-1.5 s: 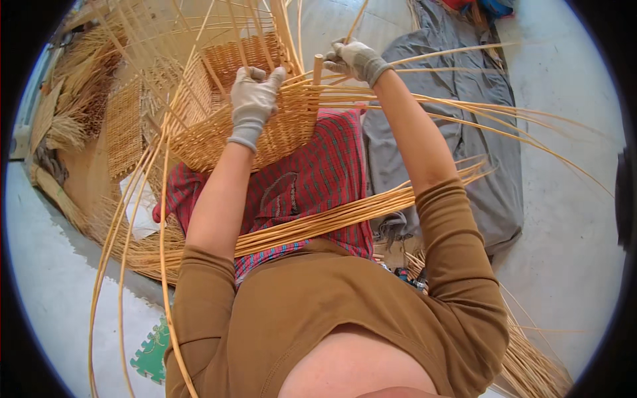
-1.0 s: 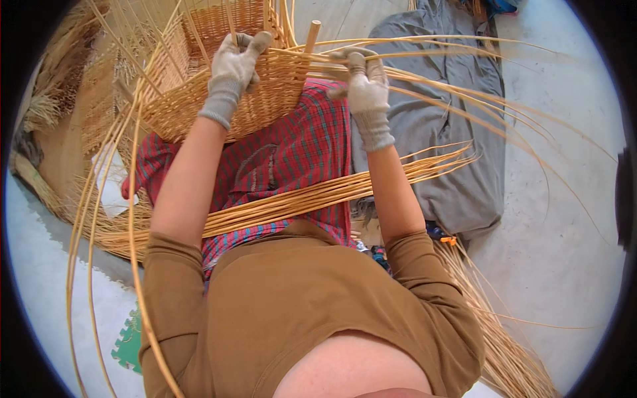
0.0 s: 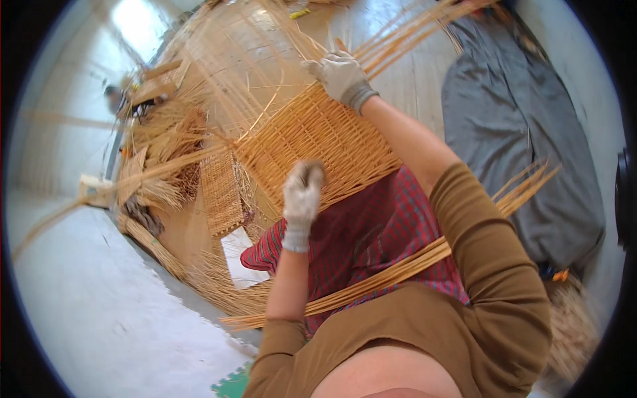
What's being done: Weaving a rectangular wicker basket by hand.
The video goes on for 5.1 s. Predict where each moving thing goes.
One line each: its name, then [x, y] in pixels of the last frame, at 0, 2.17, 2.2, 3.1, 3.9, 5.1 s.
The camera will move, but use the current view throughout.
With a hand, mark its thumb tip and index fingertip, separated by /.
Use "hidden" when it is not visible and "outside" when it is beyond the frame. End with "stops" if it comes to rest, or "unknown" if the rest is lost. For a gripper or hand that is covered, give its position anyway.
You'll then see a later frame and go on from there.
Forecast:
rectangular wicker basket: [314, 144] [334, 190] [333, 191] [331, 194] [326, 191] [329, 187]
long willow strand: hidden [205, 339] [203, 338] [395, 97] [449, 80] [462, 20]
left hand: [321, 171]/[320, 161] [275, 230]/[262, 221] [274, 231]/[262, 222] [286, 209]/[270, 194] [291, 195]/[275, 185] [368, 147]/[368, 157]
right hand: [324, 74]/[312, 69] [274, 292]/[254, 262] [263, 301]/[240, 273] [337, 159]/[336, 155] [370, 159]/[368, 155] [417, 82]/[415, 60]

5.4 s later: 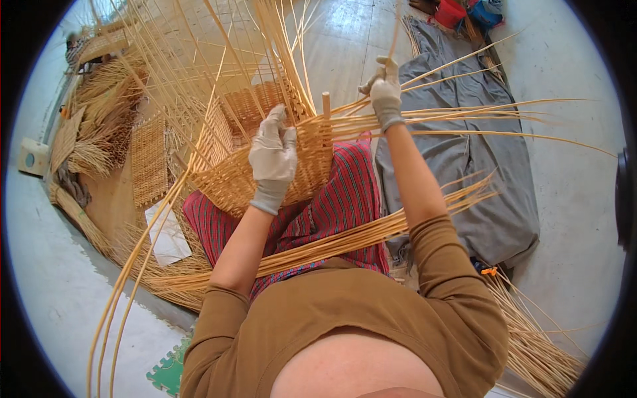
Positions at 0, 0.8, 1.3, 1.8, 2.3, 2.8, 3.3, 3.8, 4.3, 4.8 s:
long willow strand: hidden hidden hidden [205, 295] [374, 131] [166, 87] [356, 99] [405, 68] [265, 116] [397, 104]
left hand: [296, 126]/[281, 105] [277, 81]/[274, 79] [183, 189]/[181, 188] [183, 162]/[169, 155] [223, 171]/[204, 162] [217, 165]/[205, 161] [210, 170]/[199, 164] [236, 134]/[245, 138] [248, 138]/[245, 148] [225, 129]/[220, 128]
right hand: [376, 74]/[377, 60] [313, 114]/[333, 110] [304, 102]/[316, 88] [225, 250]/[231, 237] [268, 139]/[263, 137] [192, 111]/[181, 105] [282, 132]/[281, 119] [301, 119]/[307, 107] [273, 95]/[283, 60] [335, 111]/[338, 106]

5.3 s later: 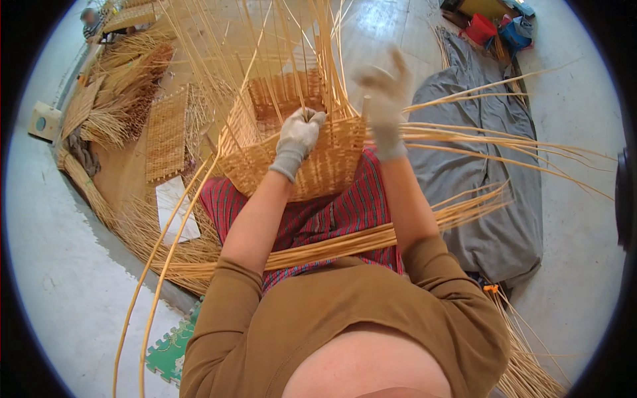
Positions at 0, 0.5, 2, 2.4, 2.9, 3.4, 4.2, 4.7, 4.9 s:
rectangular wicker basket: [291, 137] [296, 136] [305, 142] [298, 141] [297, 142] [293, 141] stops
long willow strand: hidden hidden [193, 74] [302, 107] [268, 69] [403, 56] [458, 92] [400, 87] [379, 86]
left hand: [319, 113]/[319, 121] [245, 183]/[234, 167] [225, 175]/[220, 159] [247, 173]/[235, 152] [260, 139]/[261, 142] [262, 128]/[253, 136] [311, 116]/[292, 120] [345, 112]/[344, 119] [342, 109]/[339, 118]
right hand: [362, 79]/[372, 54] [249, 174]/[234, 154] [210, 105]/[206, 121] [272, 142]/[262, 155] [275, 100]/[277, 79] [315, 129]/[313, 113] [365, 114]/[376, 94] [385, 85]/[394, 68] [395, 53]/[403, 36]

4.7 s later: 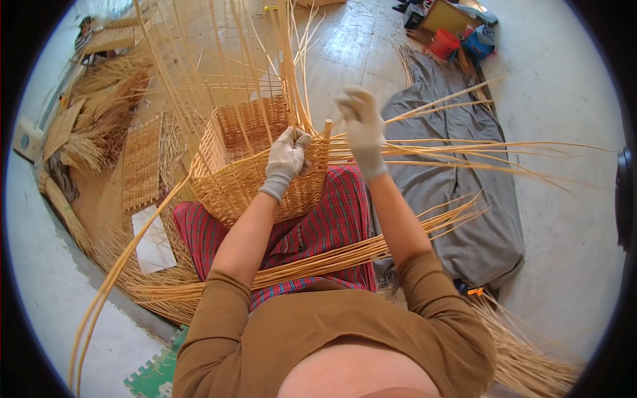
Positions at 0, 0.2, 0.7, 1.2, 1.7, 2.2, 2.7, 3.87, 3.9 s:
long willow strand: [358, 104] [339, 106] [235, 160] hidden hidden hidden hidden hidden hidden
long willow strand: hidden hidden hidden hidden [187, 284] [230, 172] [377, 202] [239, 67] [257, 124]
left hand: [307, 133]/[307, 141] [305, 131]/[303, 140] [285, 148]/[285, 135] [326, 120]/[323, 91] [172, 209]/[186, 203] [170, 164]/[189, 152] [223, 183]/[201, 166] [248, 153]/[249, 161] [250, 154]/[250, 162]
right hand: [344, 104]/[351, 86] [353, 73]/[360, 55] [292, 138]/[301, 109] [320, 132]/[329, 130] [238, 193]/[232, 175] [267, 148]/[256, 162] [267, 174]/[263, 169] [262, 119]/[255, 107] [264, 119]/[256, 108]

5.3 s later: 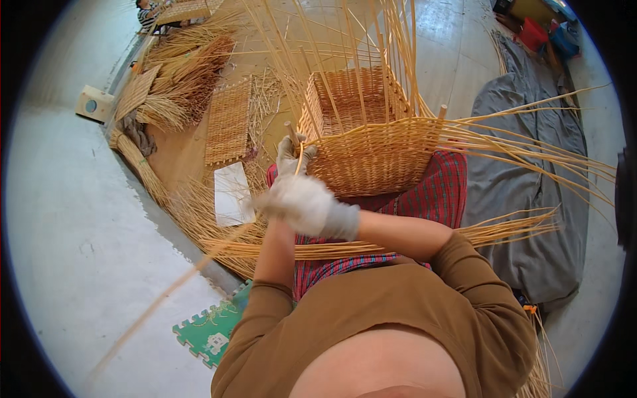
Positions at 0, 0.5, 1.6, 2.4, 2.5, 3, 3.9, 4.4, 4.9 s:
rectangular wicker basket: [366, 134] [338, 132] [336, 132] [345, 132] [344, 134] [363, 131] [369, 141] [374, 88] [385, 103]
pruning shears: hidden hidden hidden hidden hidden hidden [410, 258] [404, 264] [427, 271]
long willow strand: [204, 261] [185, 185] [439, 134] [490, 80] [382, 34] [452, 97] hidden hidden hidden
left hand: [311, 149]/[301, 138] [315, 161]/[295, 145] [331, 154]/[323, 135] [348, 134]/[341, 113] [366, 147]/[374, 115] [403, 139]/[419, 113] [315, 169]/[321, 170] [297, 121]/[307, 124] [305, 147]/[314, 152]
right hand: [280, 208]/[257, 209] [265, 202]/[270, 201] [399, 133]/[398, 132] [404, 110]/[414, 86] [392, 91]/[386, 70] [470, 84]/[483, 60] [399, 267]/[398, 267] [405, 272]/[406, 275] [397, 262]/[400, 260]

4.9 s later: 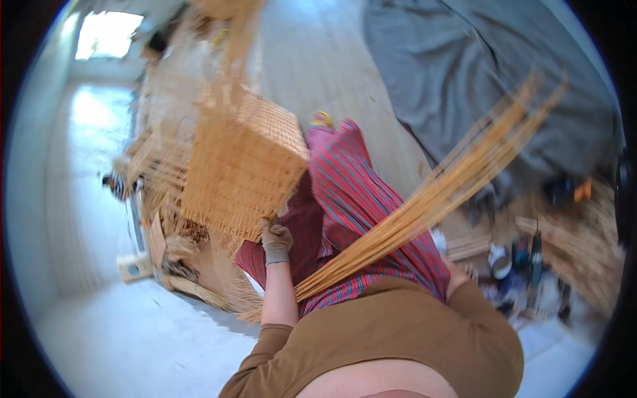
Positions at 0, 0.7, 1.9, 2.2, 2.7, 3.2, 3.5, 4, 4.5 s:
rectangular wicker basket: [244, 164] [228, 186] stops
pruning shears: [421, 250] [394, 321] hidden hidden hidden hidden hidden hidden outside
left hand: [258, 219]/[267, 217] [308, 218]/[311, 213] [136, 352]/[125, 354] [136, 343]/[124, 345] [134, 335]/[121, 338] [134, 331]/[119, 334] stops
right hand: [424, 237]/[427, 232] [412, 340]/[382, 313] outside outside outside unknown

